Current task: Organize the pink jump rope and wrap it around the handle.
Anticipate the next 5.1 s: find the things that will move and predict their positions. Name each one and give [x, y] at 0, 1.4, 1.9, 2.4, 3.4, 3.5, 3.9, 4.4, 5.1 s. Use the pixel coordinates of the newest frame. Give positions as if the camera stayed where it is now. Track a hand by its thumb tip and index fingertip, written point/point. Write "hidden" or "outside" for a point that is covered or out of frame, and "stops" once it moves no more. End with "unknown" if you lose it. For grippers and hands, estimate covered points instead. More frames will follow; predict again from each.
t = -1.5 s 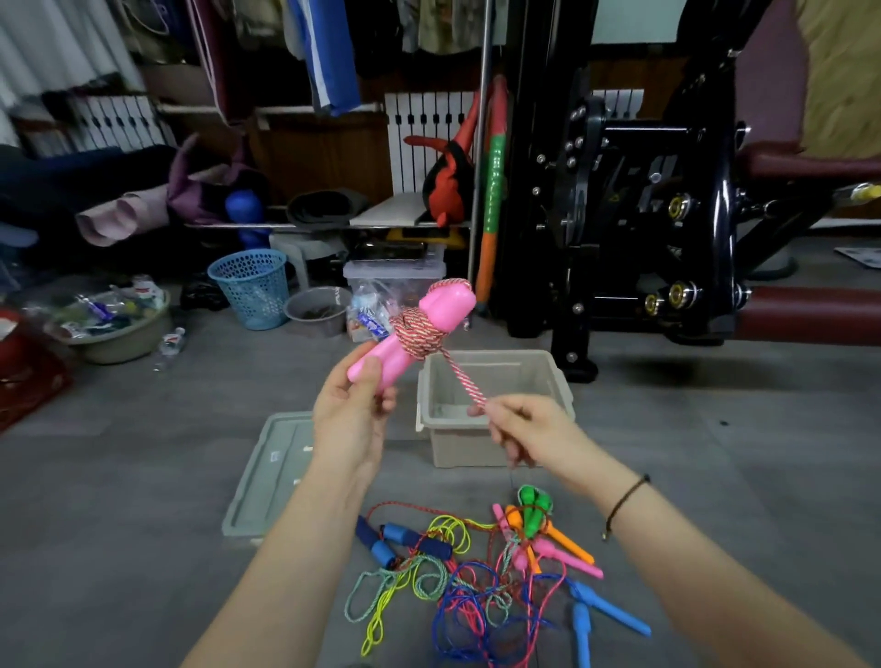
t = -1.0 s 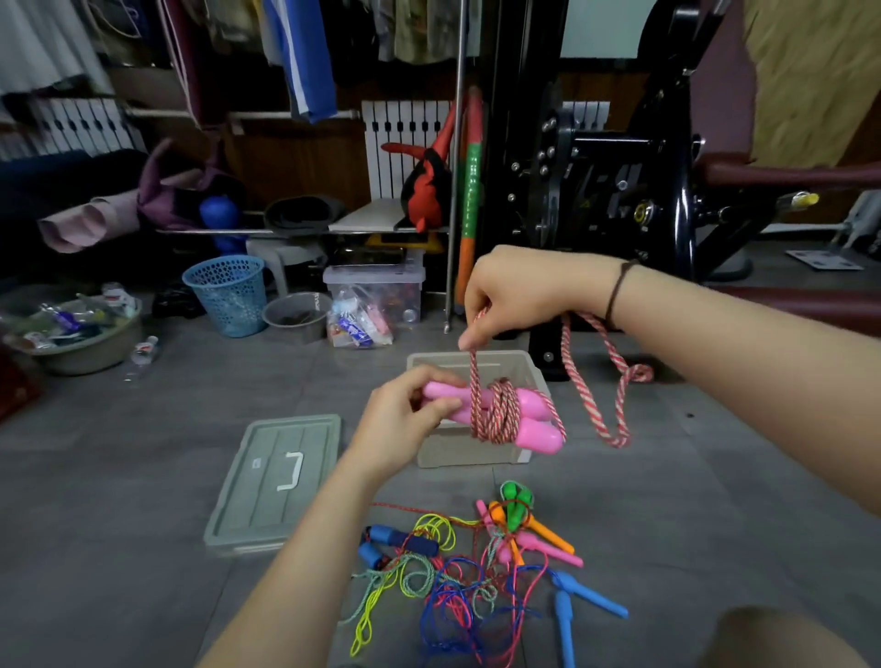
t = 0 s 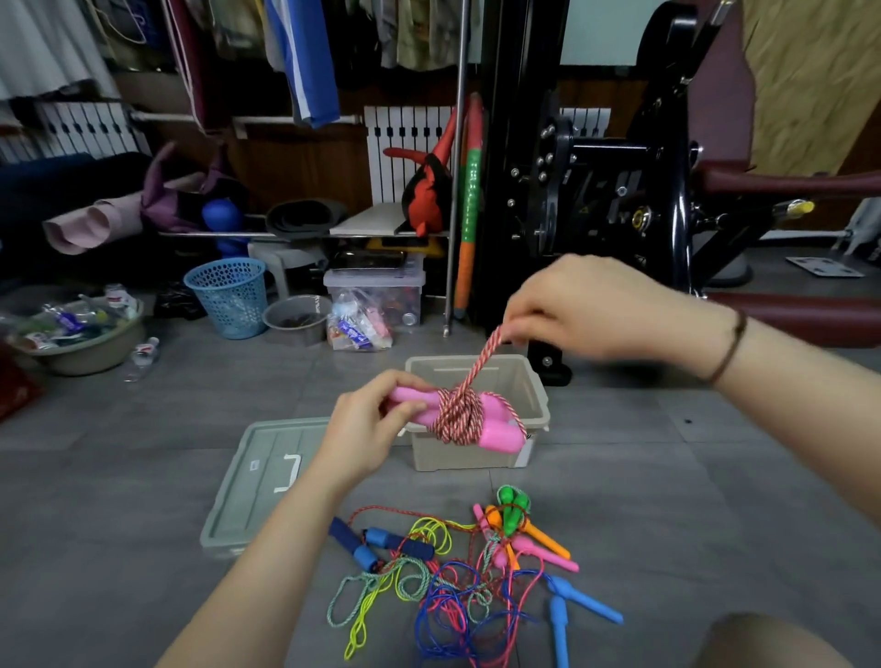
pink jump rope with striped cord: [458, 416] [459, 387] [422, 354] [415, 351] [399, 346] [405, 347] [404, 347] [412, 350] [504, 420]
left hand: [417, 401]/[429, 393] [428, 377]/[429, 366] [384, 355]/[385, 344] [375, 354]/[377, 345] [356, 349]/[356, 339] [363, 349]/[363, 339] [360, 351]/[361, 338] [364, 352]/[365, 339] [469, 399]/[478, 387]
right hand: [492, 326]/[505, 339] [474, 429]/[489, 432] [483, 403]/[464, 404] [493, 398]/[454, 373] [488, 423]/[456, 403] [489, 433]/[458, 404] [489, 410]/[495, 415] [501, 460]/[481, 441] [485, 381]/[479, 373]

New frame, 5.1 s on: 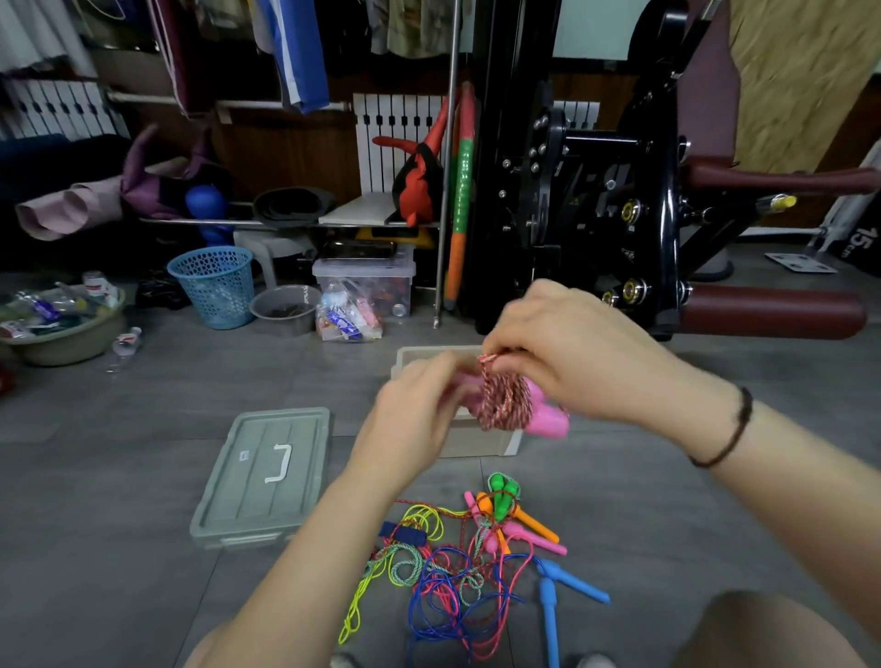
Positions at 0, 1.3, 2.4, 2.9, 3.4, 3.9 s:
pink jump rope with striped cord: [505, 401] [458, 447] [465, 412] [486, 401] [486, 385] [543, 383]
left hand: [471, 382]/[479, 369] [431, 336]/[446, 367] [457, 358]/[447, 356] [441, 385]/[454, 417] [421, 351]/[427, 381] [495, 382]/[513, 406]
right hand: [488, 362]/[481, 356] [440, 356]/[448, 362] [503, 403]/[483, 426] [534, 344]/[545, 335] [550, 359]/[532, 381] [622, 333]/[612, 372]

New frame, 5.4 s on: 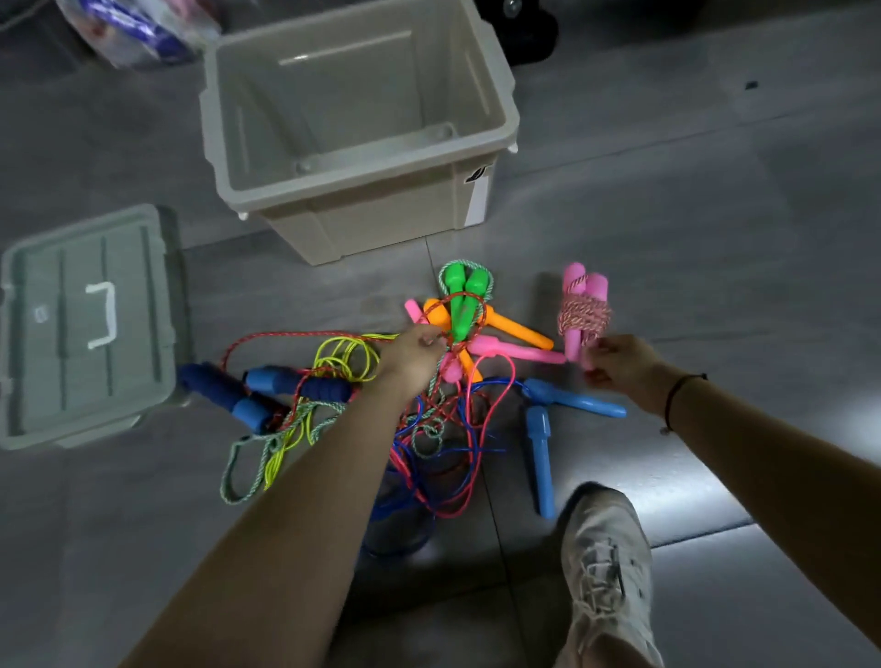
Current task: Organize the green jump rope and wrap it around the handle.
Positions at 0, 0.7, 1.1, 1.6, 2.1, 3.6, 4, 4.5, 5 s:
pink jump rope with striped cord: [582, 313] [575, 280] stops
green jump rope: [464, 299] [490, 312] [525, 294] hidden hidden hidden hidden hidden hidden
red jump rope with navy handles: [268, 388] [268, 388] [268, 388] [291, 399] outside hidden hidden hidden hidden
left hand: [447, 337]/[444, 330] [478, 339]/[444, 329] [506, 362]/[494, 332] [198, 302]/[196, 75] unknown
right hand: [586, 361]/[584, 361] [574, 316]/[592, 303] [487, 300]/[480, 313] unknown

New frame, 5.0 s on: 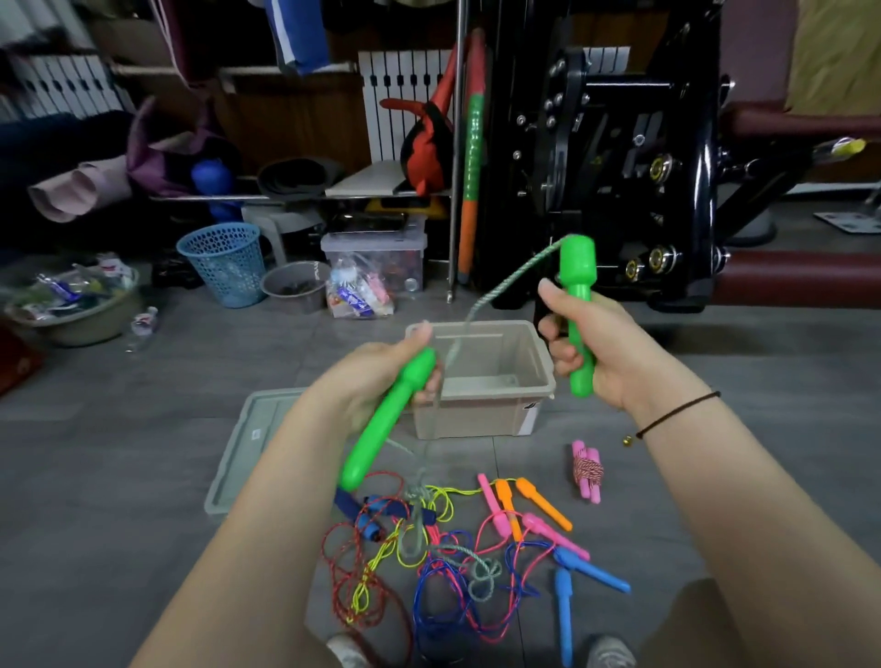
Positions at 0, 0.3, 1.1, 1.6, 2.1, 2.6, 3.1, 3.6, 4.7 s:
green jump rope: [482, 351] [464, 345] [465, 381] [451, 403] [435, 456] [438, 445] [446, 482] [474, 407] [462, 419]
left hand: [438, 331]/[441, 367] [459, 307]/[458, 280] [497, 358]/[483, 346] [486, 377]/[475, 361] [467, 459]/[464, 434] [476, 416]/[458, 448] [450, 485]/[450, 483] [475, 376]/[464, 418] [472, 416]/[444, 417]
right hand: [539, 286]/[549, 305] [468, 309]/[456, 304] [453, 392]/[455, 359] [438, 429]/[439, 405] [488, 319]/[459, 313] [515, 316]/[503, 306] [537, 272]/[511, 267] [523, 283]/[503, 282] [484, 295]/[488, 285]

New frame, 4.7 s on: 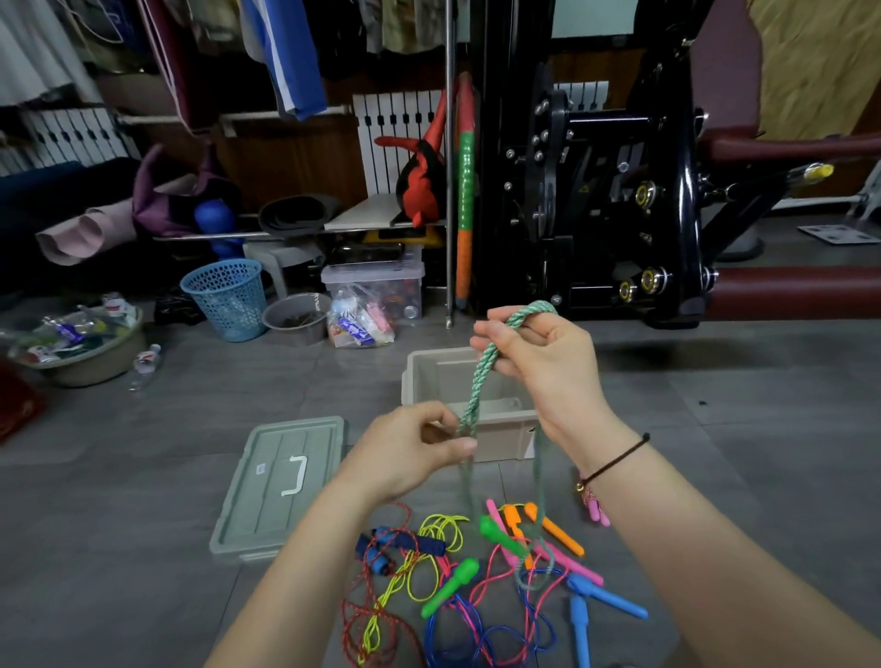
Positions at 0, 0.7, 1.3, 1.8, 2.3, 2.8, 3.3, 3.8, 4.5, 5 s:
green jump rope: [471, 448] [465, 393] [466, 478] [443, 444] [440, 512] [482, 523] [433, 479] [417, 475] [450, 432] [485, 380]
left hand: [480, 444]/[453, 446] [486, 399]/[455, 398] [470, 504]/[471, 507] [450, 359]/[456, 342] [427, 349]/[462, 378] [484, 426]/[512, 443] [405, 340]/[443, 370] [362, 321]/[390, 361] [424, 357]/[464, 410] [458, 380]/[470, 415]
right hand: [487, 327]/[489, 318] [521, 304]/[512, 301] [557, 313]/[535, 340] [439, 399]/[427, 393] [434, 411]/[424, 419] [511, 320]/[481, 354] [413, 458]/[396, 459] [411, 470]/[398, 460] [454, 378]/[437, 381] [501, 343]/[493, 353]

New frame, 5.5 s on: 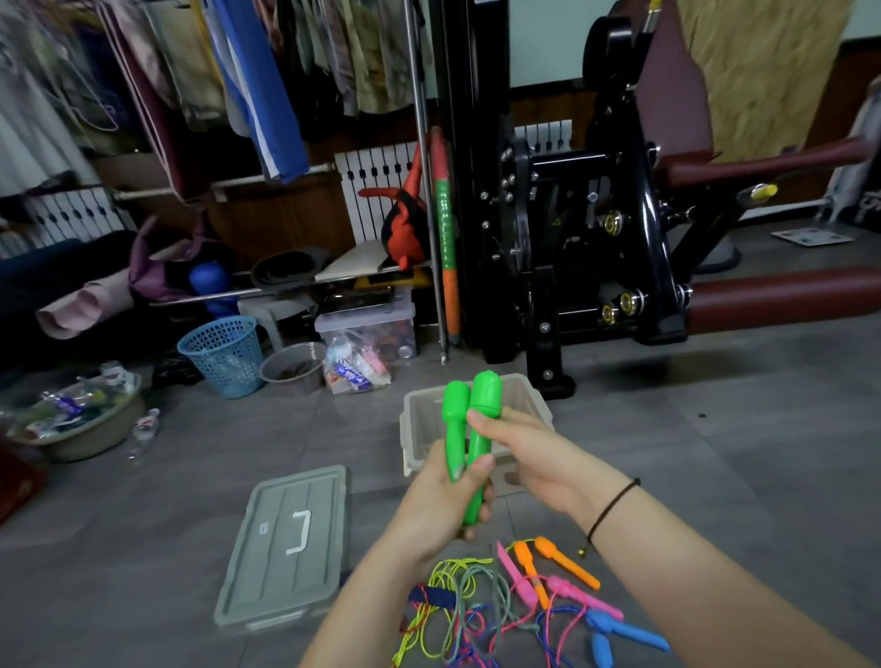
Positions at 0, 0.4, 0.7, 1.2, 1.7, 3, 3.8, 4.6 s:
green jump rope: [471, 434] [473, 437] [448, 418] [481, 518] [484, 523] [452, 479] [434, 403] [419, 388]
left hand: [490, 458]/[482, 457] [486, 452]/[496, 466] [459, 426]/[466, 438] [474, 536]/[459, 503] [462, 475]/[462, 502] [416, 425]/[397, 445] [405, 406]/[392, 406] [369, 388]/[376, 401]
right hand: [458, 414]/[451, 420] [543, 333]/[488, 388] [464, 414]/[455, 403] [451, 485]/[507, 482] [439, 453]/[483, 489] [448, 421]/[475, 463] [451, 451]/[445, 478] [476, 398]/[486, 438]

